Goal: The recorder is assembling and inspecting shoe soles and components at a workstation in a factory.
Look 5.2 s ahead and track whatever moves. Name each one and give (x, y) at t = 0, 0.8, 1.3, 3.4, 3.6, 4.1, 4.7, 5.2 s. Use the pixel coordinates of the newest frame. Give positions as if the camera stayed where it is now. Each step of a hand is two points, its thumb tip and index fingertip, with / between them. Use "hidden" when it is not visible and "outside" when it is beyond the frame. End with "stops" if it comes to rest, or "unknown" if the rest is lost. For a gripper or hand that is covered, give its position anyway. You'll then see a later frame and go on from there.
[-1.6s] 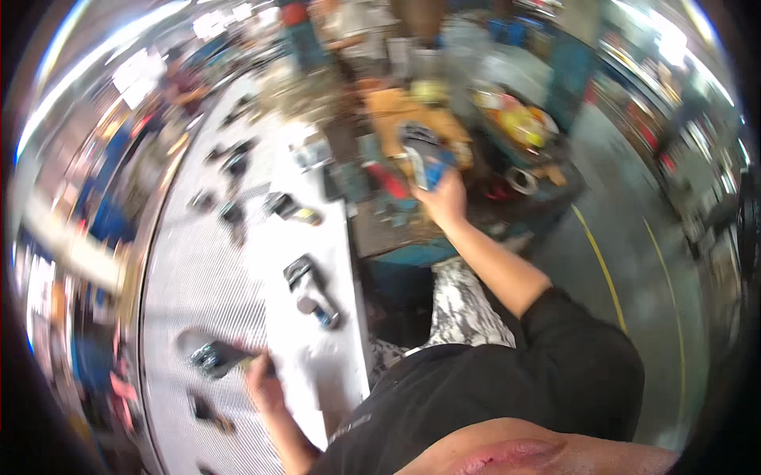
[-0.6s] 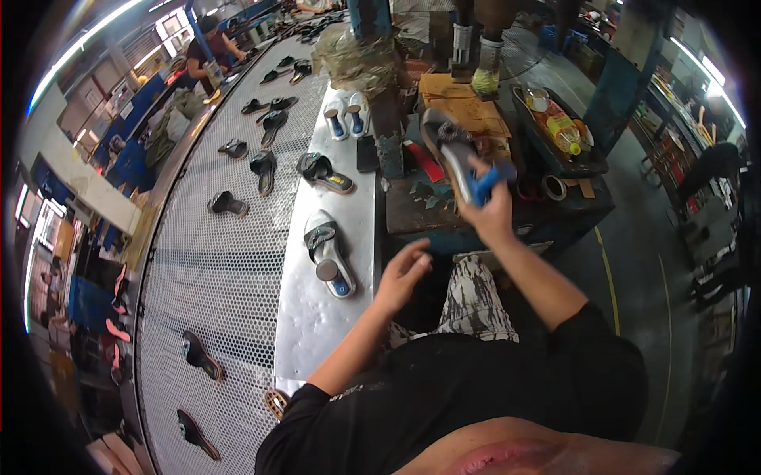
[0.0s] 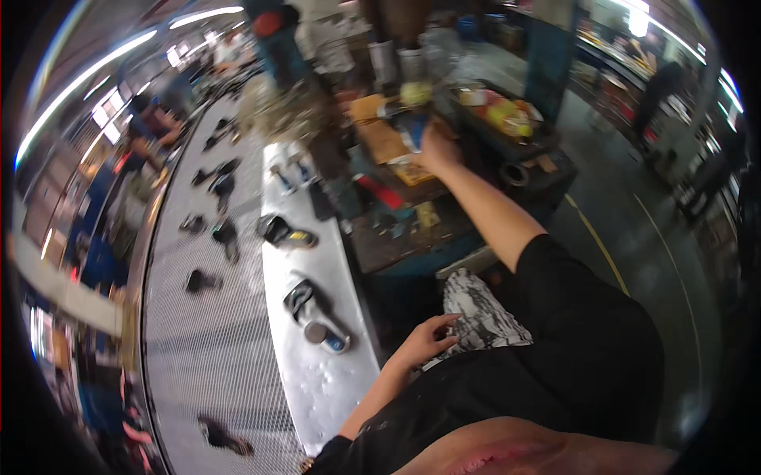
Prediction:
white and blue shoe last: (410, 128) (450, 131) (464, 118) (415, 282) (408, 276) (439, 261) stops
white and blue shoe last: (316, 317) (316, 317) (316, 317) (316, 317) (316, 317) (377, 311) (419, 305) (483, 123)
black slide sandal: (400, 118) (433, 120) (448, 109) (284, 237) stops
black slide sandal with heart: (225, 436) (225, 436) (277, 430) (402, 384) (372, 391) (376, 379) (384, 295) (474, 111)
black slide sandal: (303, 302) (303, 302) (303, 302) (303, 302) (303, 302) (359, 304) (325, 275) (325, 275)
left hand: (456, 338)/(459, 315) (510, 333)/(511, 306) (288, 426)/(288, 443) (425, 389)/(423, 382) (393, 394)/(394, 386) (383, 382)/(383, 365) (396, 310)/(403, 300) (505, 275)/(499, 262)
right hand: (410, 159)/(433, 119) (449, 152)/(459, 129) (464, 131)/(476, 108) (414, 315)/(395, 287) (406, 311)/(403, 282) (397, 340)/(381, 304) (459, 340)/(441, 313) (487, 152)/(488, 122)

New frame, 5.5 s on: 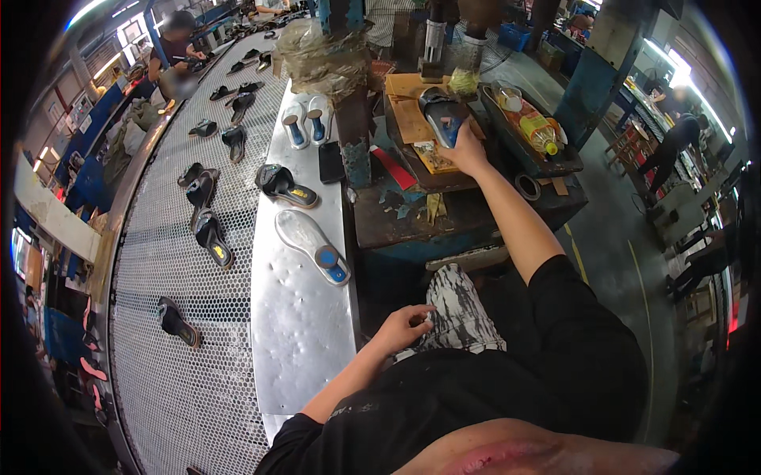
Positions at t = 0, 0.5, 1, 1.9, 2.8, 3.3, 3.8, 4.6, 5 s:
white and blue shoe last: (444, 119) (472, 101) (444, 85) (335, 331) (458, 130) (425, 79) (486, 85) (451, 88) (452, 108)
black slide sandal with heart: (436, 103) (458, 92) (434, 77) (160, 259) stops
black slide sandal with heart: (180, 322) (180, 322) (154, 306) (255, 357) (455, 111) (415, 60) (474, 81) (441, 80) (444, 95)
black slide sandal with heart: hidden outside outside outside outside outside outside outside (178, 464)
left hand: (430, 323)/(433, 307) (453, 329)/(455, 307) (168, 314)/(155, 334) (289, 368)/(293, 339) (424, 344)/(422, 321) (418, 347)/(430, 324) (468, 326)/(470, 301) outside outside
right hand: (439, 149)/(457, 119) (467, 120)/(481, 103) (429, 111)/(449, 94) (379, 375)/(353, 336) (453, 172)/(464, 135) (423, 137)/(438, 105) (484, 96)/(490, 88) (449, 112)/(463, 86) (448, 133)/(469, 107)

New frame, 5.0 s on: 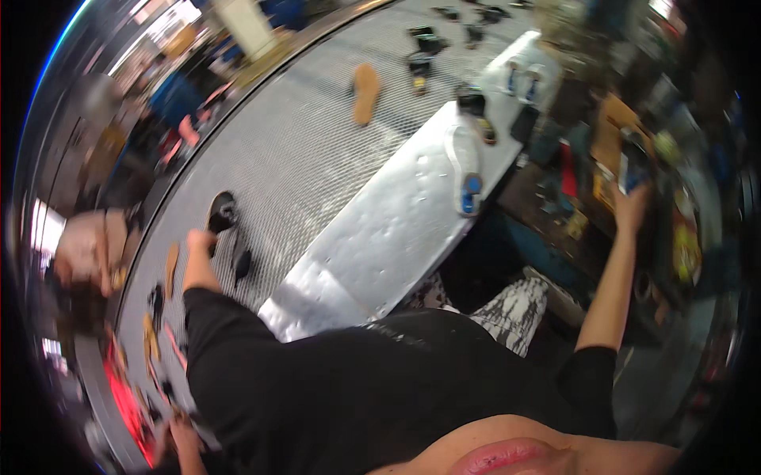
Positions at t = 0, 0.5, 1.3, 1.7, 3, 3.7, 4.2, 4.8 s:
white and blue shoe last: (633, 164) (507, 208) (586, 184) (615, 164) (612, 145) stops
black slide sandal with heart: (631, 147) (511, 185) (550, 31) stops
black slide sandal with heart: (221, 215) (452, 233) (598, 162) (622, 149) (628, 137) (625, 136) (628, 134) (631, 136)
left hand: (214, 243)/(202, 239) (445, 265)/(469, 254) (495, 260)/(507, 246) (465, 319)/(486, 310) (458, 310)/(480, 293) (458, 305)/(481, 290) (463, 305)/(486, 289) (464, 305)/(487, 288)
right hand: (616, 179)/(644, 176) (474, 252)/(502, 235) (566, 209)/(590, 193) (595, 183)/(629, 175) (593, 161)/(619, 167) (594, 165)/(619, 170) stops

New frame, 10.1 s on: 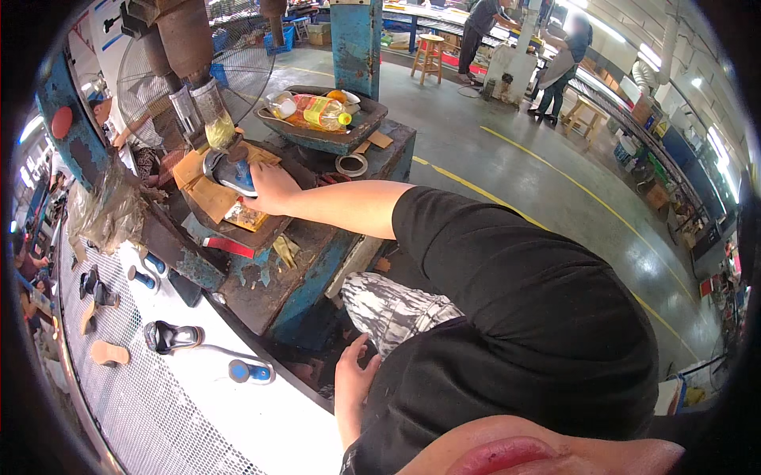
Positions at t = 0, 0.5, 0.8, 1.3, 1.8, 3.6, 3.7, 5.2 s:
white and blue shoe last: (233, 173) (235, 172) (235, 171) (237, 180) (225, 186) (253, 165) (248, 169) (256, 177)
black slide sandal with heart: (219, 165) (221, 164) (221, 162) (223, 172) (211, 178) (239, 158) (233, 162) (241, 165)
left hand: (379, 360)/(365, 337) (381, 359)/(366, 336) (381, 358)/(367, 335) (380, 371)/(368, 349) (371, 379)/(356, 354) (398, 361)/(381, 339) (399, 360)/(382, 339) (406, 354)/(389, 336)
right hand: (245, 201)/(256, 173) (247, 199)/(257, 171) (248, 198)/(258, 171) (251, 209)/(260, 179) (238, 217)/(246, 183) (255, 203)/(266, 172) (256, 201)/(268, 171) (289, 135)/(290, 118)

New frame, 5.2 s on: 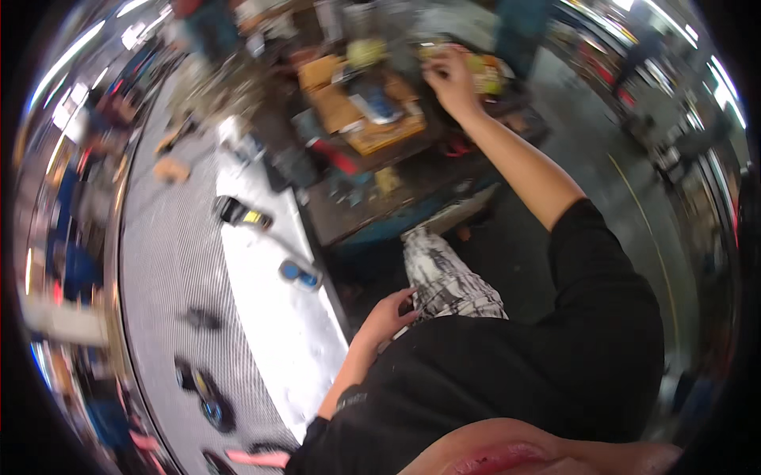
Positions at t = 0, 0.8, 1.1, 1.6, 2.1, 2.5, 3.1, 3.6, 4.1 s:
white and blue shoe last: (373, 99) (373, 99) (373, 99) (373, 99) (373, 99) (373, 99) (373, 99) (445, 89) (403, 87)
black slide sandal with heart: (363, 87) (363, 87) (363, 87) (363, 87) (363, 87) (363, 87) (363, 87) (432, 75) (393, 74)
black sandal with yellow label: (241, 214) (214, 162) (387, 214) (645, 162) (627, 152) (633, 144) (627, 105) hidden hidden
left hand: (419, 314)/(417, 289) (202, 175)/(186, 180) (373, 232)/(328, 199) (422, 316)/(420, 293) (410, 320)/(406, 298) (404, 322)/(401, 300) (412, 328)/(406, 306) (468, 320)/(466, 297) (438, 312)/(436, 286)
right hand: (429, 72)/(436, 59) (418, 268)/(424, 218) (449, 246)/(436, 223) (643, 178)/(637, 179) (633, 168)/(628, 167) (637, 158)/(632, 155) (637, 140)/(628, 141) (479, 107)/(490, 80) (410, 114)/(430, 84)

